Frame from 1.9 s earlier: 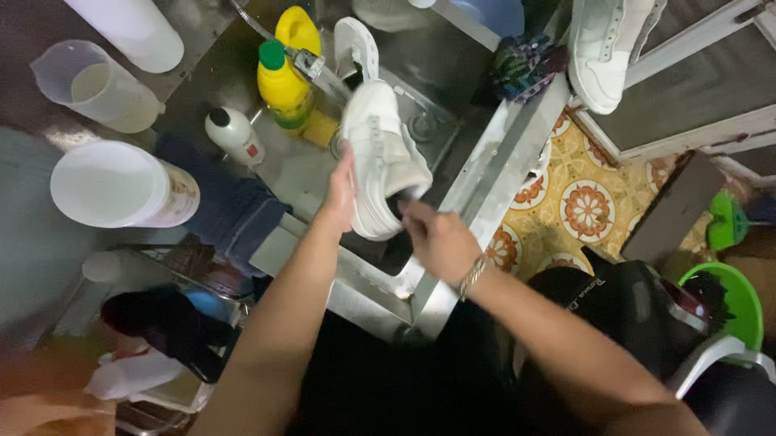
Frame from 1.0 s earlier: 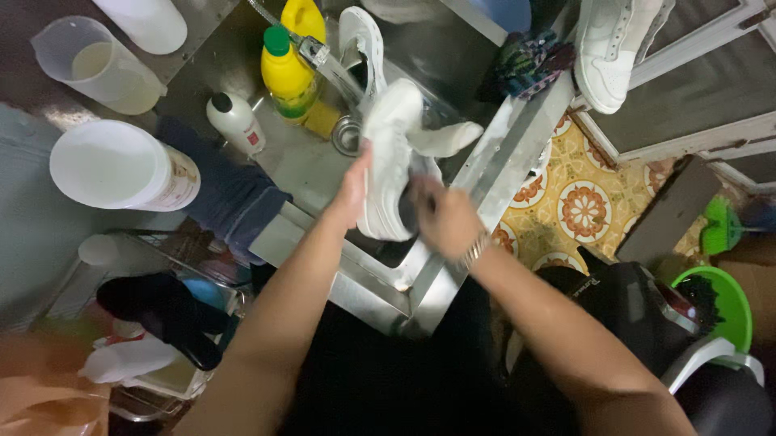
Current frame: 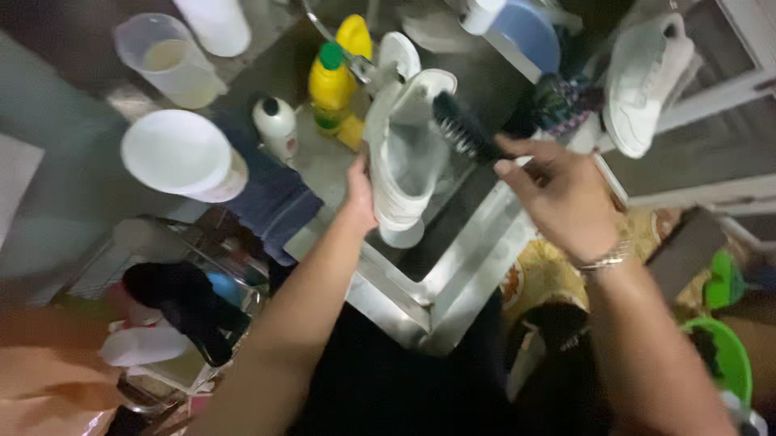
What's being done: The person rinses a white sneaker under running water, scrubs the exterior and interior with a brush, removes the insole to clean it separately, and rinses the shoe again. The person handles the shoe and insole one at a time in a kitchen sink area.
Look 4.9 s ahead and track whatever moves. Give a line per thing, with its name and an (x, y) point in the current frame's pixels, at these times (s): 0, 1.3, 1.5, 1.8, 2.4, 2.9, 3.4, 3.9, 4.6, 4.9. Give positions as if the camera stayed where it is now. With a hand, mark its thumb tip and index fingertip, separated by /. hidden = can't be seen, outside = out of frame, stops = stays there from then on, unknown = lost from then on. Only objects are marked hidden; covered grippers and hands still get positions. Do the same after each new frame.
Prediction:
white sneaker: (406, 151) (407, 172) (427, 204) (412, 268) (411, 276) (410, 276) (405, 271) (411, 274) (412, 276) (408, 270)
black scrub brush: (475, 137) (413, 112) (472, 204) (436, 259) (425, 267) (420, 273) (403, 259) (426, 265) (412, 275) (395, 268)
left hand: (364, 146)/(402, 147) (373, 161)/(406, 170) (402, 183)/(427, 198) (422, 224)/(419, 235) (386, 308)/(399, 239) (384, 302)/(396, 240) (383, 296)/(391, 239) stops
right hand: (499, 173)/(501, 146) (465, 133)/(443, 113) (509, 206)/(487, 191) (467, 269)/(455, 253) (462, 279)/(443, 266) (443, 280)/(423, 272) (451, 275)/(431, 264) (444, 275)/(426, 264) (446, 284)/(425, 272) (438, 279)/(417, 268)

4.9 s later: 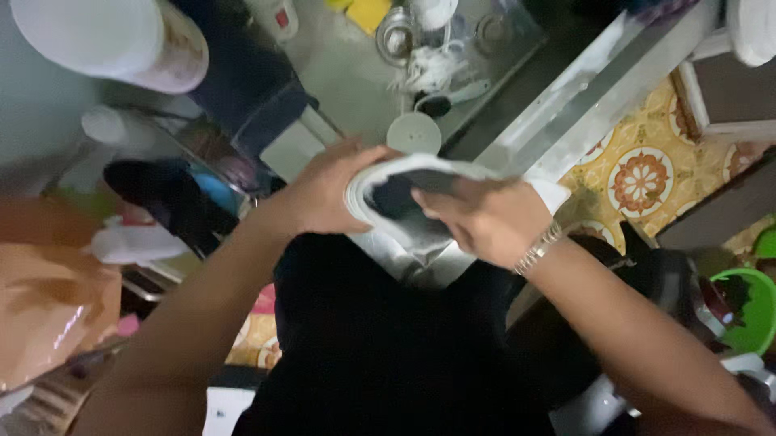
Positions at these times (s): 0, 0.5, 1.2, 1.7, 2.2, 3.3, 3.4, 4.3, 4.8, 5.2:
white sneaker: (424, 200) (425, 205) (429, 197) (425, 207) (436, 212) (452, 206) (447, 206) (450, 221) (443, 215) (445, 217)
black scrub brush: (407, 196) (448, 201) (439, 202) (462, 203) (505, 157) (491, 164) (487, 166) stops
left hand: (385, 226)/(406, 160) (390, 226)/(409, 164) (381, 220)/(404, 156) (379, 232)/(400, 163) (398, 211)/(406, 188) (409, 214)/(400, 196) (403, 212)/(398, 199) (414, 223)/(416, 202) (406, 224)/(407, 204) (399, 216)/(400, 195)
right hand: (460, 214)/(436, 199) (468, 218)/(444, 205) (455, 216)/(429, 200) (509, 224)/(505, 206) (491, 206)/(510, 193) stops

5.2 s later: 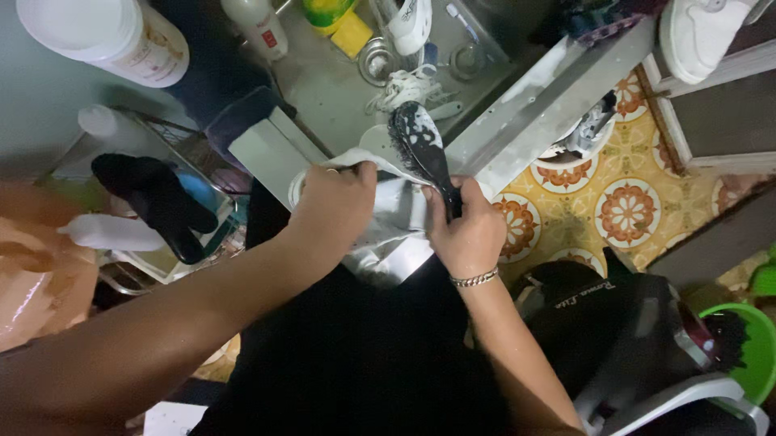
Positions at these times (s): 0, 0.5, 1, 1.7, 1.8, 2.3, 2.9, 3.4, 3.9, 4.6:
black scrub brush: (426, 153) (426, 156) (436, 172) (369, 208) (383, 203) (368, 210) (368, 215) (371, 222) (392, 202) (403, 185)
left hand: (350, 202)/(352, 182) (373, 192)/(352, 192) (350, 218)/(372, 188) (359, 217)/(373, 164) (360, 218)/(371, 163) (361, 220)/(372, 170) (350, 209)/(362, 162) (339, 208)/(359, 164) (345, 207)/(362, 165) (355, 218)/(371, 172)
right hand: (429, 190)/(448, 187) (433, 191)/(450, 186) (442, 215)/(455, 173) (410, 224)/(404, 207) (414, 218)/(408, 197) (415, 225)/(404, 205) (416, 223)/(405, 203) (420, 235)/(412, 215) (419, 235)/(409, 210) (414, 225)/(406, 216)

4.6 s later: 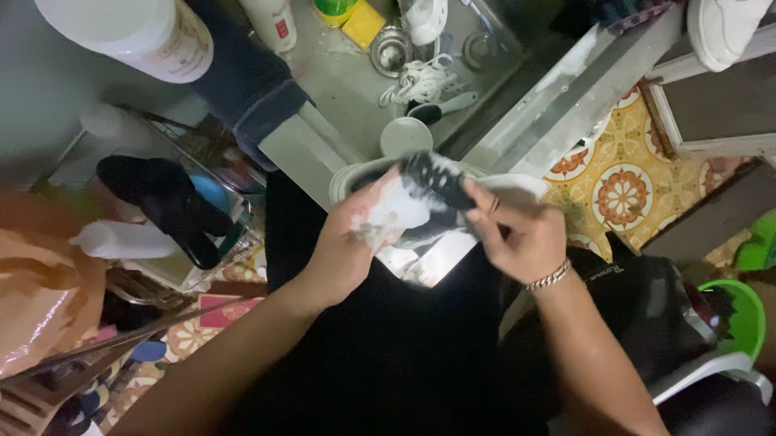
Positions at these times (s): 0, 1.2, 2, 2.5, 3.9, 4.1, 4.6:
black scrub brush: (446, 188) (417, 232) (417, 224) (404, 230) (581, 187) (580, 188) (602, 190)
left hand: (396, 221)/(410, 174) (381, 209)/(403, 176) (389, 211)/(406, 177) (389, 218)/(403, 175) (445, 198)/(461, 199) (416, 204)/(426, 190) (384, 157)/(384, 183)
right hand: (457, 228)/(449, 219) (464, 242)/(457, 215) (456, 239)/(450, 211) (459, 236)/(451, 221) (511, 211)/(540, 215) (508, 209)/(540, 214) (527, 195)/(550, 206)

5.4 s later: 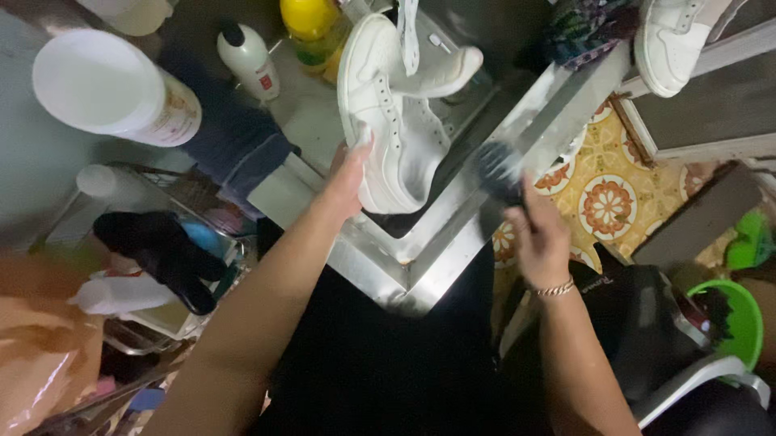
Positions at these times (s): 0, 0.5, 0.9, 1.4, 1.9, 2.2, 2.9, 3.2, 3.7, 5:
white sneaker: (388, 115) (416, 124) (407, 124) (408, 137) (408, 138) (410, 131) (410, 170) (379, 213) (368, 224) (389, 236)
black scrub brush: (507, 182) (443, 195) (426, 208) (424, 220) (427, 234) (447, 158) (469, 156) (403, 151) (464, 215) (422, 223)
left hand: (373, 139)/(386, 131) (411, 145)/(407, 130) (411, 158)/(402, 141) (410, 162)/(403, 144) (405, 170)/(402, 150) (417, 165)/(411, 150) (387, 185)/(372, 162) (383, 252)/(381, 232) (416, 236)/(417, 221) (421, 236)/(430, 212)
right hand: (514, 202)/(520, 181) (459, 212)/(457, 186) (434, 205)/(429, 224) (432, 227)/(430, 237) (430, 250)/(433, 247) (446, 172)/(439, 202) (438, 205)/(454, 178) (417, 208)/(414, 169) (481, 239)/(496, 206) (460, 236)/(458, 223)

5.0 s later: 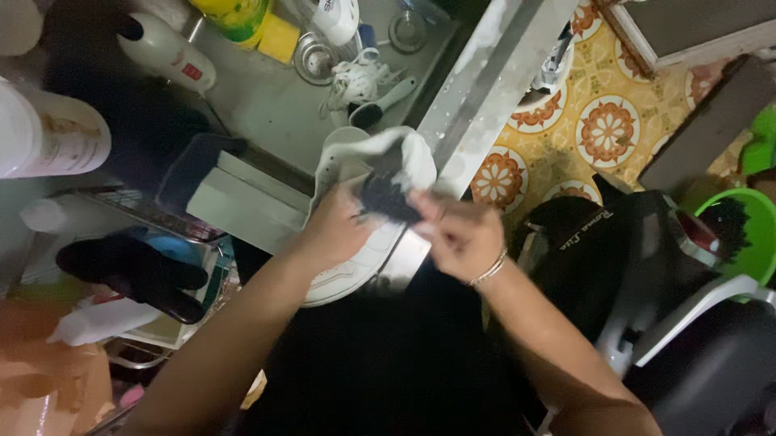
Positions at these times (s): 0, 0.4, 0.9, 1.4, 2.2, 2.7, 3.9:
white sneaker: (364, 220) (366, 221) (366, 219) (364, 219) (364, 222) (363, 220) (344, 195)
black scrub brush: (395, 200) (440, 159) (414, 182) (411, 187) (381, 210) (390, 189) (473, 116)
left hand: (396, 215)/(402, 187) (394, 215)/(400, 181) (398, 215)/(402, 185) (398, 215)/(405, 182) (391, 214)/(393, 182) (394, 218)/(390, 177) (358, 231)/(379, 210)
right hand: (437, 206)/(433, 192) (440, 191)/(440, 168) (443, 201)/(437, 178) (444, 192)/(444, 167) (432, 200)/(422, 178) (436, 197)/(427, 181) (477, 156)/(480, 166)

